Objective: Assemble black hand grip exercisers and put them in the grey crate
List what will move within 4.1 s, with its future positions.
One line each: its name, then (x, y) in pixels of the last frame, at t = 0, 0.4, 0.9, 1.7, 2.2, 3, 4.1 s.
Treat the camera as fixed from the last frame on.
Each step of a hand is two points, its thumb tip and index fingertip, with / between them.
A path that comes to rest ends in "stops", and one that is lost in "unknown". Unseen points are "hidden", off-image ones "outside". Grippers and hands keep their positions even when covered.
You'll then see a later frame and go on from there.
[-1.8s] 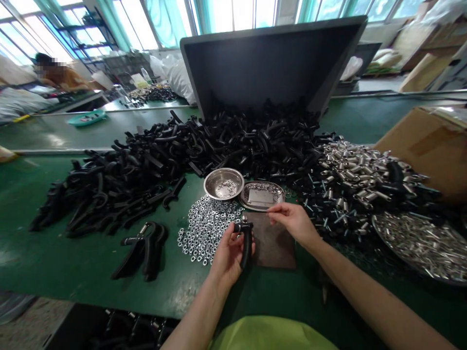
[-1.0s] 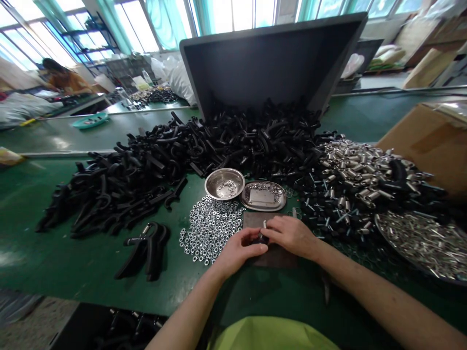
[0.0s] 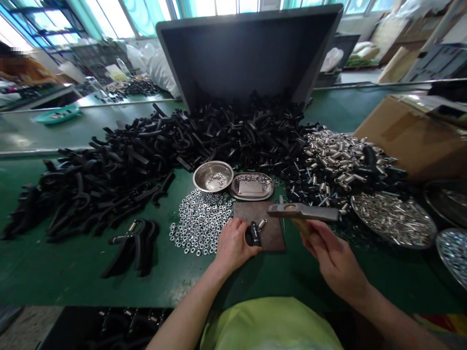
black grip handle with metal spring: (253, 235) (253, 234) (247, 226) (275, 244) (266, 224) (261, 234) (265, 259)
black hooked grip handle: hidden hidden hidden (161, 185) (210, 208) (241, 222) (246, 244)
hammer with wooden handle: (306, 224) (308, 227) (312, 250) hidden hidden (306, 236) (306, 236)
left hand: (259, 248)/(252, 228) (259, 249)/(252, 228) (262, 235)/(246, 221) (169, 182)/(165, 181) (212, 202)/(208, 193) (260, 220)/(249, 203) (265, 253)/(250, 216)
right hand: (303, 236)/(291, 226) (290, 233)/(278, 226) (319, 259)/(314, 245) (268, 228)/(267, 230) (263, 206)/(260, 209) (254, 210)/(250, 212) (254, 230)/(254, 234)

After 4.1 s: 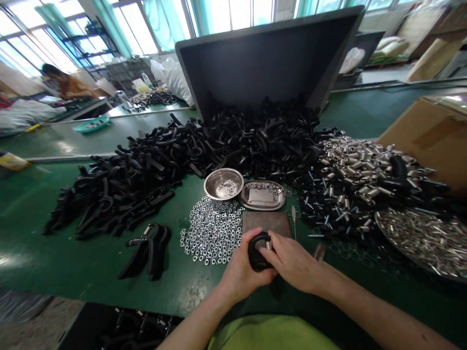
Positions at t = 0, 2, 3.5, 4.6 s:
black grip handle with metal spring: (274, 276) (268, 261) stops
black hooked grip handle: (254, 258) (248, 255) (248, 255) (254, 245)
hammer with wooden handle: (321, 257) (321, 257) (321, 257) (283, 237)
left hand: (274, 271)/(258, 229) (223, 178)/(226, 177) (242, 219)/(240, 221) (256, 251)/(260, 247)
right hand: (263, 245)/(263, 248) (223, 182)/(223, 181) (264, 231)/(260, 236) (292, 244)/(280, 232)

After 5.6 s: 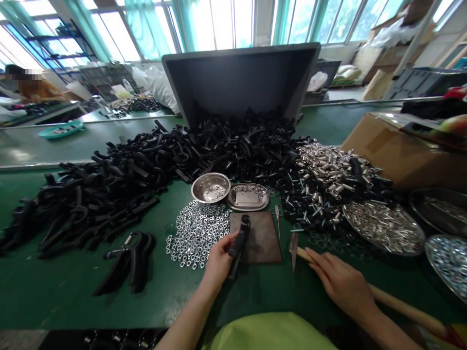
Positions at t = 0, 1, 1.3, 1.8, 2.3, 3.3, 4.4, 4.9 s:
black grip handle with metal spring: (237, 247) (243, 247) (243, 247) (243, 247) (245, 242) (247, 241) (242, 240) (242, 239)
black hooked grip handle: (238, 253) (263, 250) (263, 250) (263, 250) (262, 252) (263, 252) (260, 254) (260, 254)
hammer with wooden handle: (304, 255) (300, 251) (300, 251) (300, 251) (300, 251) (303, 255) (282, 243) (282, 243)
thin metal pick tool: (277, 214) (277, 214) (277, 214) (277, 214) (277, 214) (277, 214) (275, 201) (264, 213)
left hand: (243, 243)/(243, 234) (250, 195)/(249, 195) (249, 195)/(251, 196) (245, 225)/(241, 227) (254, 237)/(255, 237) (253, 235)/(252, 235) (245, 251)/(254, 236) (247, 251)/(254, 236)
right hand: (313, 266)/(306, 251) (263, 195)/(259, 194) (266, 210)/(262, 209) (256, 220)/(255, 222) (256, 220)/(255, 222) (298, 247)/(293, 244) (269, 203)/(272, 205) (260, 211)/(263, 211)

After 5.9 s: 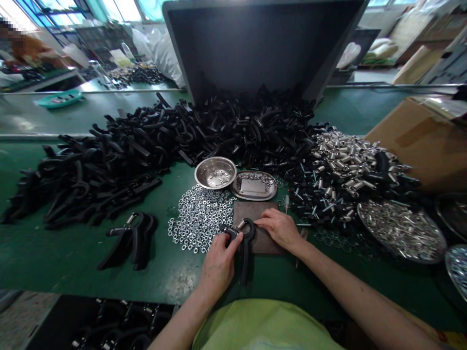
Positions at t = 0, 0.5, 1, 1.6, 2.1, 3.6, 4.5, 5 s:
black grip handle with metal spring: (232, 235) (232, 235) (242, 233) (239, 234) (239, 234) (239, 235) (244, 232) (242, 232)
black hooked grip handle: (247, 251) (246, 251) (258, 250) (254, 252) (254, 252) (255, 253) (261, 247) (260, 248)
hammer with wooden handle: (304, 241) (304, 241) (304, 241) (304, 241) (304, 241) (304, 241) (326, 222) (276, 227)
left hand: (231, 247)/(242, 234) (231, 247)/(242, 234) (243, 247)/(254, 234) (238, 249)/(251, 236) (239, 249)/(251, 235) (240, 249)/(251, 235) (245, 245)/(257, 231) (245, 245)/(255, 232)
right hand: (262, 222)/(253, 224) (261, 224)/(257, 228) (261, 217)/(261, 220) (263, 214)/(259, 216) (264, 212)/(261, 211) (255, 222)/(255, 223) (311, 235)/(303, 211) (288, 238)/(278, 222)

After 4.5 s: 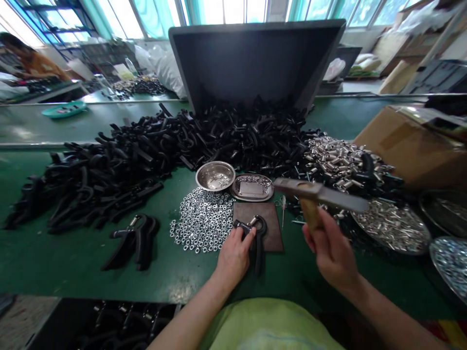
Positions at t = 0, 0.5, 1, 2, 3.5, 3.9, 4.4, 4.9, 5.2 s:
black grip handle with metal spring: (243, 230) (242, 230) (242, 233) (119, 238) (118, 247) stops
black hooked grip handle: (259, 245) (258, 246) (259, 250) (134, 242) stops
hammer with wooden handle: (311, 209) (272, 221) (268, 235) (309, 243) hidden hidden hidden (293, 243) hidden
round steel bowl: (215, 177) (215, 177) (215, 177) (215, 177) (239, 198) (234, 203) (194, 204) (199, 205) (202, 209)
left hand: (244, 243)/(255, 229) (244, 243)/(253, 230) (242, 243)/(246, 241) (121, 238)/(115, 239) (226, 200)/(217, 209) (221, 205)/(211, 214) (178, 215)/(170, 228) (183, 216)/(175, 230) (186, 218)/(178, 232)
right hand: (303, 228)/(296, 207) (284, 234)/(274, 220) (288, 249)/(275, 233) (312, 247)/(307, 236) (247, 198)/(241, 199) (239, 204)/(237, 206) (233, 212)/(231, 215) (247, 206)/(243, 209) (213, 212)/(215, 214)

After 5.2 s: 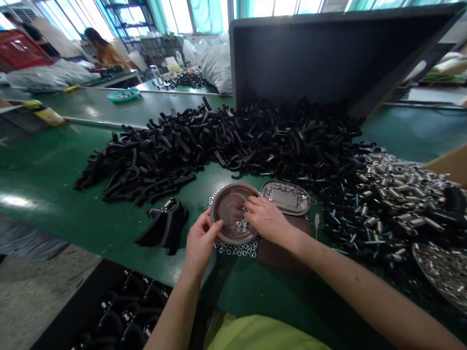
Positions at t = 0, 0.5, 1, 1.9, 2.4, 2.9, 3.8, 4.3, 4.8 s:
round steel bowl: (237, 213) (227, 214) (226, 212) (223, 205) (229, 209) (224, 208) (221, 208) (227, 211) (222, 203)
left hand: (223, 220)/(213, 231) (211, 221)/(203, 231) (209, 220)/(201, 231) (206, 215)/(197, 226) (212, 218)/(204, 230) (209, 218)/(202, 229) (206, 217)/(198, 229) (211, 219)/(203, 229) (206, 212)/(201, 224)
right hand: (247, 218)/(247, 219) (246, 222)/(244, 223) (232, 217)/(234, 220) (253, 208)/(252, 214) (232, 222)/(232, 225) (236, 218)/(233, 221) (241, 221)/(239, 224) (233, 214)/(234, 215) (250, 223)/(250, 228)

